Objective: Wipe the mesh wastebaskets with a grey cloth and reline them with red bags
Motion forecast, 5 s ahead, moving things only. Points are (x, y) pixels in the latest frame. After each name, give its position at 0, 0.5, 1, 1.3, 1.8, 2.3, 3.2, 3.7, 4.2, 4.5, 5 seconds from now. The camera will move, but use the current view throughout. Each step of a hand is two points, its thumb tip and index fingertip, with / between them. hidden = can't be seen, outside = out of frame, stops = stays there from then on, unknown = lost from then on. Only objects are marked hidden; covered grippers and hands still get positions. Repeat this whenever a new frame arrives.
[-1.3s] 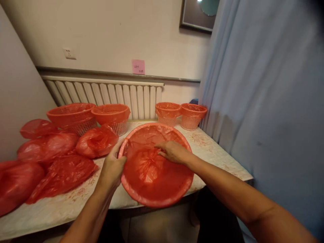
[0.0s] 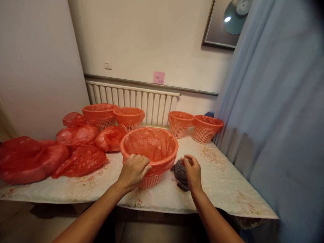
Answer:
pale mesh wastebasket: (150, 159) (152, 157) (158, 156) (157, 156) (153, 155) (153, 153) (156, 157) (153, 157) (154, 156) (155, 156) (163, 156)
red plastic bin liner: (150, 148) (151, 148) (157, 147) (156, 147) (152, 146) (152, 146) (154, 148) (153, 149) (154, 148) (155, 148) (164, 147)
left hand: (151, 165)/(147, 167) (149, 165)/(147, 166) (150, 163)/(152, 158) (164, 161)/(167, 156) (141, 152)/(147, 147) (162, 163)/(159, 163) (147, 163)/(144, 170) (169, 166)/(166, 150) (152, 166)/(157, 156) (169, 165)/(166, 167) (154, 165)/(159, 166)
right hand: (182, 158)/(182, 157) (169, 166)/(167, 166) (179, 168)/(178, 169) (178, 169)/(177, 170) (176, 169)/(176, 171) (175, 169)/(173, 166) (174, 170)/(175, 171) (177, 168)/(177, 170) (177, 167)/(178, 169) (181, 165)/(181, 161) (180, 172)/(180, 160)

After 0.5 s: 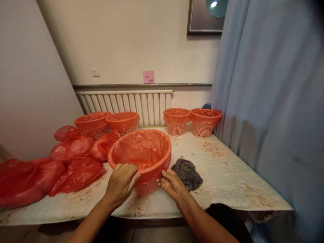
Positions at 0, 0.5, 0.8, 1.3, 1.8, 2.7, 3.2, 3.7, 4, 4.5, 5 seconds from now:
pale mesh wastebasket: (142, 164) (145, 163) (144, 162) (140, 161) (140, 159) (145, 163) (141, 164) (142, 163) (143, 163) (153, 162) (152, 160)
red plastic bin liner: (141, 154) (144, 153) (143, 152) (139, 152) (140, 152) (144, 154) (141, 155) (141, 153) (142, 154) (153, 151) (151, 150)
left hand: (139, 174)/(137, 174) (139, 172)/(141, 166) (155, 167)/(159, 161) (128, 160)/(135, 154) (153, 169)/(151, 169) (135, 172)/(134, 179) (161, 171)/(157, 153) (142, 174)/(147, 163) (160, 170)/(159, 173) (144, 173)/(150, 173) (143, 179)/(145, 168)
right hand: (163, 171)/(161, 170) (175, 170)/(175, 172) (174, 171)/(174, 173) (172, 172)/(173, 173) (170, 172)/(168, 169) (171, 173)/(172, 174) (174, 170)/(175, 172) (174, 169)/(175, 171) (177, 167)/(176, 163) (174, 176)/(171, 163) (168, 167)/(165, 167)

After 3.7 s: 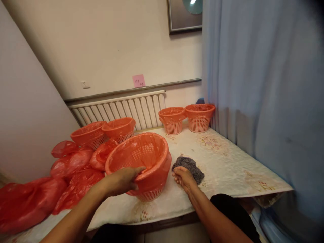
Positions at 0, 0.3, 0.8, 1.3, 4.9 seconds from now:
pale mesh wastebasket: (140, 167) (142, 167) (152, 164) (153, 163) (226, 130)
red plastic bin liner: (138, 158) (139, 158) (151, 154) (151, 153) (226, 121)
left hand: (139, 178)/(144, 166) (157, 172)/(156, 175) (141, 177)/(148, 176) (140, 183)/(141, 172) (143, 187)/(147, 186)
right hand: (174, 169)/(175, 170) (175, 166)/(174, 162) (172, 176)/(167, 164) (166, 168)/(162, 168) (168, 141)/(169, 141)

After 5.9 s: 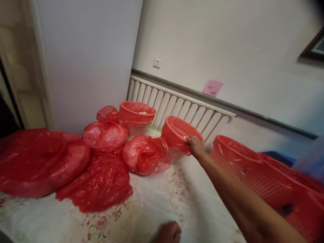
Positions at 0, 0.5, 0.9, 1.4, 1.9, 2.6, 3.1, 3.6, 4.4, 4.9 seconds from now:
pale mesh wastebasket: (180, 140) outside outside outside outside outside outside outside outside outside
red plastic bag with white paper inside: (182, 134) outside outside outside hidden outside outside outside outside outside
left hand: (180, 236)/(180, 235) (174, 234)/(172, 233) outside outside outside (194, 199)/(192, 209) (196, 194)/(195, 188) (217, 184)/(209, 170) (236, 197)/(231, 189) (232, 193)/(226, 187)
right hand: (187, 143)/(186, 144) outside unknown

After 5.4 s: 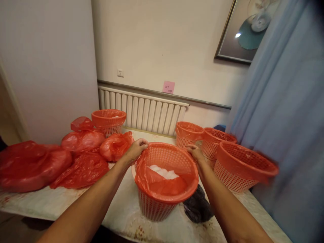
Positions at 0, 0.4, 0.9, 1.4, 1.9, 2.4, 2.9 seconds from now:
red plastic bag with white paper inside: (166, 172) (167, 171) (167, 169) (168, 167) (171, 171) (168, 164) (169, 166)
left hand: (149, 147)/(148, 146) (147, 147)/(147, 146) (144, 145)/(143, 144) (144, 145)/(142, 143) (145, 145)/(144, 143) (145, 146)/(144, 145) (144, 160)/(150, 159)

